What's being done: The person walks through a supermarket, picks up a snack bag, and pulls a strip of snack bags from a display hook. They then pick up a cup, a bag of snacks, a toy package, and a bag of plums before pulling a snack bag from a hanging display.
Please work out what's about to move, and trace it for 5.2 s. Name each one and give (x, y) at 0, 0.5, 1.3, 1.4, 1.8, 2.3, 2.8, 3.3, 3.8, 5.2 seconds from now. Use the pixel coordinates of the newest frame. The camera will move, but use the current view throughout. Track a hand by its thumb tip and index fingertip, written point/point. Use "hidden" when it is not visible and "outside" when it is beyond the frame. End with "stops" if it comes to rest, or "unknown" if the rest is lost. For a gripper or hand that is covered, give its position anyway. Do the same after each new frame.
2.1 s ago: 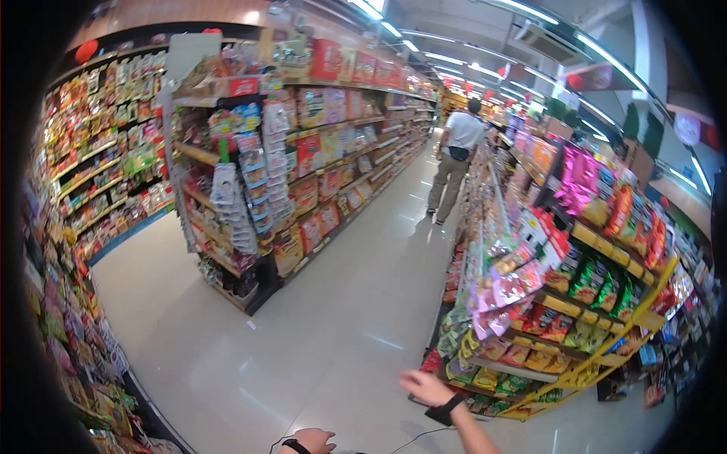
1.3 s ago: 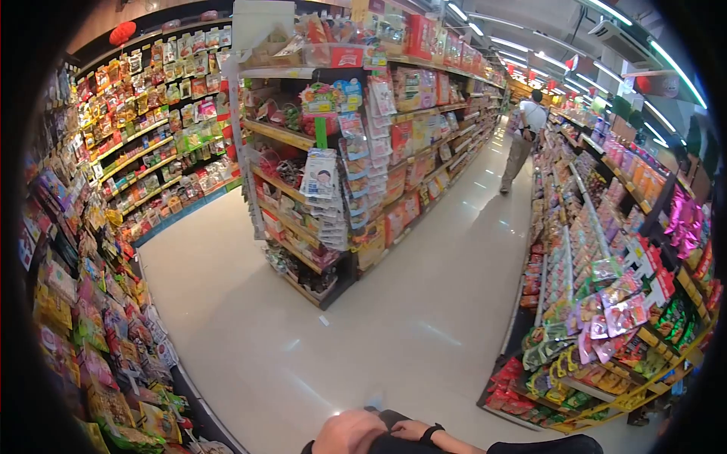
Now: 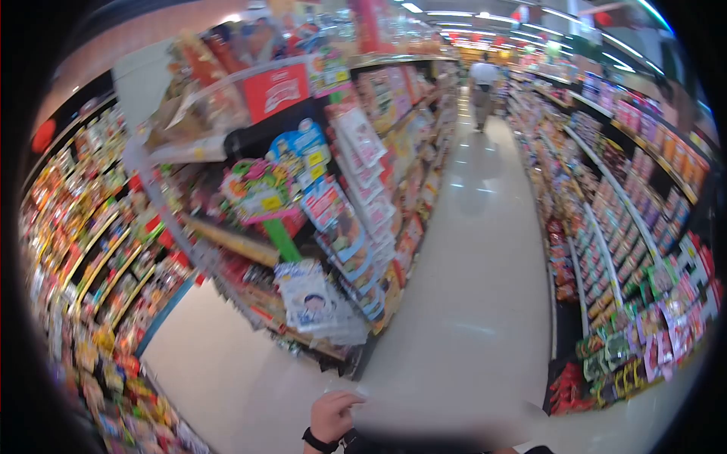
white and blue snack bag: (304, 295) (304, 295) (307, 303) (307, 303) (311, 302) (317, 295) (285, 292) (303, 304) (306, 306) (273, 315)
left hand: (345, 408)/(361, 402) (275, 324)/(267, 304) (291, 319)/(297, 311) (290, 316)/(298, 312) (288, 310)/(289, 306) (300, 312)/(303, 309) (276, 309)/(285, 303) (290, 316)/(294, 310) (289, 319)/(294, 317) (261, 313)/(275, 309)
right hand: (475, 427)/(478, 428) (368, 338)/(370, 330) (311, 320)/(322, 314) (312, 318)/(322, 314) (334, 342)/(338, 334) (394, 397)/(393, 391) (424, 400)/(422, 394) (395, 374)/(393, 369) (311, 328)/(318, 316) (291, 310)/(293, 295)

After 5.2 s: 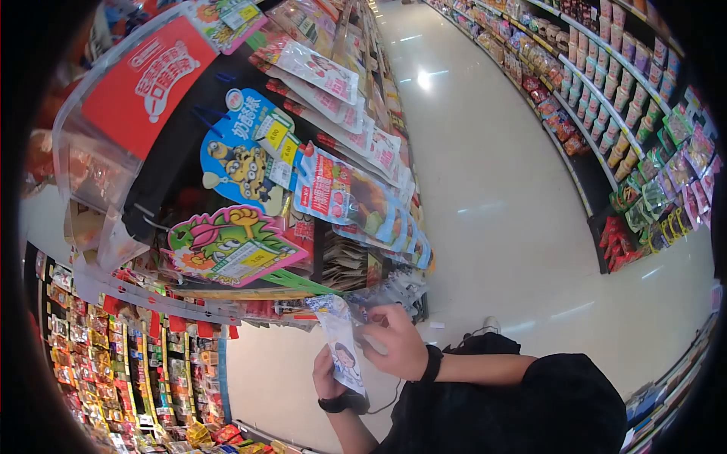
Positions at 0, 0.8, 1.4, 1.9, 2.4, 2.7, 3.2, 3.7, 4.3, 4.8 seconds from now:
white and blue snack bag: (340, 344) (345, 345) (345, 347) (357, 319) (364, 311) (346, 314) (367, 334) (335, 317) (322, 311) (304, 306)
left hand: (328, 354)/(338, 336) (339, 351)/(352, 335) (337, 358)/(346, 348) (360, 339)/(364, 331) (365, 335)/(361, 327) (344, 341)/(339, 334) (344, 363)/(341, 354) (300, 339)/(297, 324) (283, 313)/(272, 275) (279, 293)/(275, 274)
right hand: (367, 344)/(360, 328) (389, 352)/(371, 318) (392, 329)/(381, 289) (396, 316)/(388, 291) (378, 319)/(387, 301) (371, 324)/(373, 316) (377, 341)/(373, 320) (351, 323)/(346, 299) (354, 306)/(347, 280) (324, 309)/(326, 281)

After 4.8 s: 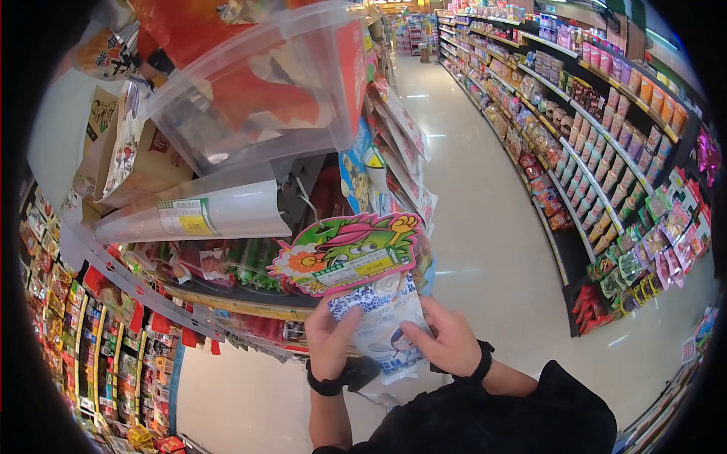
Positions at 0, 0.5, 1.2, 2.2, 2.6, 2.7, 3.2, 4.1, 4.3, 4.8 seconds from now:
white and blue snack bag: (384, 325) (389, 330) (349, 365) (350, 364) (352, 363) (351, 363) (349, 365) (330, 354) (336, 356) (324, 360)
white and blue snack bag: hidden hidden (398, 324) (381, 326) (374, 327) (373, 327) (380, 324) (383, 331) (387, 339) (381, 356)
left hand: (358, 311)/(354, 293) (364, 314)/(354, 302) (333, 365)/(342, 346) (340, 369)/(341, 347) (337, 370)/(343, 346) (336, 369)/(343, 346) (333, 370)/(342, 346) (320, 368)/(329, 374) (324, 371)/(337, 363) (316, 366)/(335, 351)
right hand: (407, 328)/(405, 305) (406, 333)/(405, 314) (420, 330)/(425, 307) (398, 313)/(407, 310) (395, 310)/(406, 313) (395, 312)/(406, 314) (390, 310)/(410, 315) (406, 333)/(407, 311) (411, 348)/(411, 321) (392, 388)/(386, 351)

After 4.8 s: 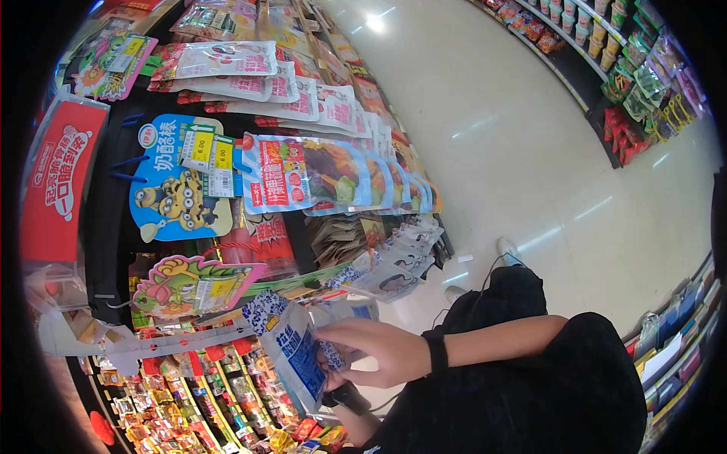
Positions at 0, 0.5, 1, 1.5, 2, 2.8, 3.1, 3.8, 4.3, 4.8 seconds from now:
white and blue snack bag: (289, 350) (297, 349) (318, 293) (329, 286) (326, 301) (309, 281) (309, 281) (315, 307) (320, 338) (318, 349)
white and blue snack bag: (344, 321) (357, 316) (434, 300) (414, 297) (413, 291) (474, 291) (449, 277) (436, 262) (335, 279) (308, 292)
white and blue snack bag: (381, 278) (381, 278) (381, 278) (389, 261) (398, 245) (436, 275) (402, 301) (336, 332) (327, 357) (323, 383)
left hand: (297, 349)/(310, 325) (306, 348)/(316, 331) (328, 323)/(334, 304) (377, 291)/(365, 280) (389, 315)/(358, 301) (435, 300)/(411, 287) (400, 326)/(385, 313) (334, 346)/(327, 318) (310, 357)/(323, 336) (285, 349)/(312, 345)
right hand: (352, 365)/(319, 334) (354, 359)/(328, 342) (428, 290)/(424, 286) (403, 289)/(398, 284) (406, 288)/(399, 289) (457, 285)/(451, 287) (452, 264)/(444, 268) (419, 244)/(418, 232) (324, 286)/(327, 267) (296, 293)/(312, 283)

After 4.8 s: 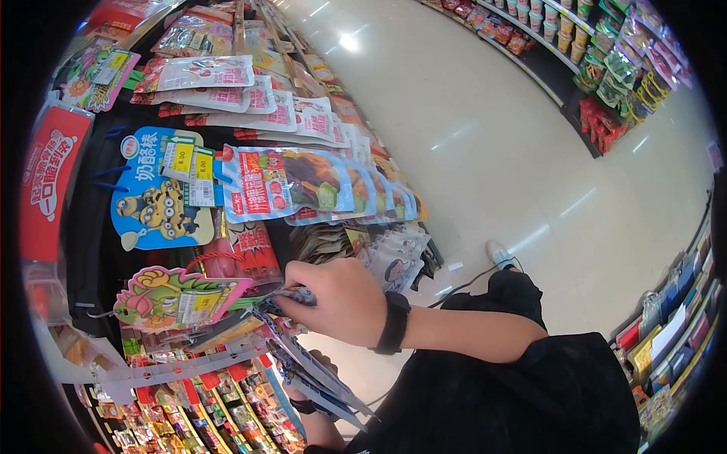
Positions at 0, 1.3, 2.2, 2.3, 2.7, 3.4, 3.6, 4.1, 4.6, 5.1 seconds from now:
white and blue snack bag: (312, 363) (301, 353) (298, 358) (298, 357) (297, 359) (297, 359) (297, 359) (298, 358) (302, 335) (300, 325)
white and blue snack bag: (295, 300) (287, 313) (305, 311) (300, 315) (292, 321) (293, 323) (294, 323) (297, 319) hidden hidden
white and blue snack bag: (318, 392) (310, 391) (311, 394) (311, 393) (309, 392) (310, 394) (310, 394) (315, 391) (329, 359) (325, 353)
left hand: (279, 366)/(306, 360) (278, 364)/(296, 356) (279, 372)/(290, 358) (279, 372)/(290, 358) (277, 370)/(289, 355) (278, 370)/(290, 354) (278, 373)/(289, 356) (284, 373)/(293, 355) (315, 378)/(313, 346) (302, 376)/(317, 344)
right hand: (283, 301)/(299, 290) (276, 297)/(298, 293) (305, 319)/(302, 305) (299, 316)/(293, 303) (295, 322)/(288, 306) (299, 323)/(288, 311) (306, 320)/(293, 309) (308, 302)/(304, 280) (360, 384)/(348, 369) (371, 370)/(366, 354)

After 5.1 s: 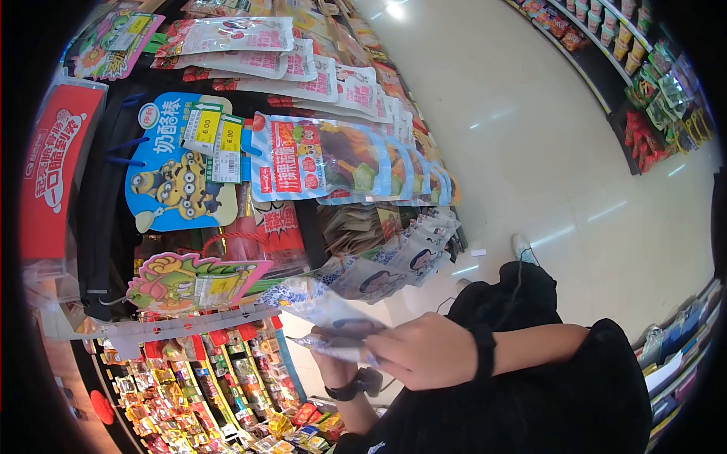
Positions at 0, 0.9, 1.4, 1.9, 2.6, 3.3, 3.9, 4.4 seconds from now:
white and blue snack bag: (318, 306) (322, 327) (311, 331) (311, 338) (312, 336) (313, 333) (313, 331) (314, 328)
white and blue snack bag: (341, 346) (396, 279) (371, 312) (358, 280) (351, 286) (351, 283) (339, 280) (366, 265)
left hand: (313, 355)/(332, 324) (323, 340)/(318, 307) (309, 343)/(321, 314) (304, 332)/(327, 333) (301, 333)/(334, 320) (310, 335)/(333, 315) (309, 338)/(330, 312) (313, 333)/(321, 300)
right hand: (383, 367)/(382, 352) (395, 295)/(388, 277) (363, 318)/(370, 307) (354, 290)/(370, 283) (345, 291)/(347, 279) (345, 288)/(349, 277) (357, 275)/(362, 253) (352, 297)/(355, 284)

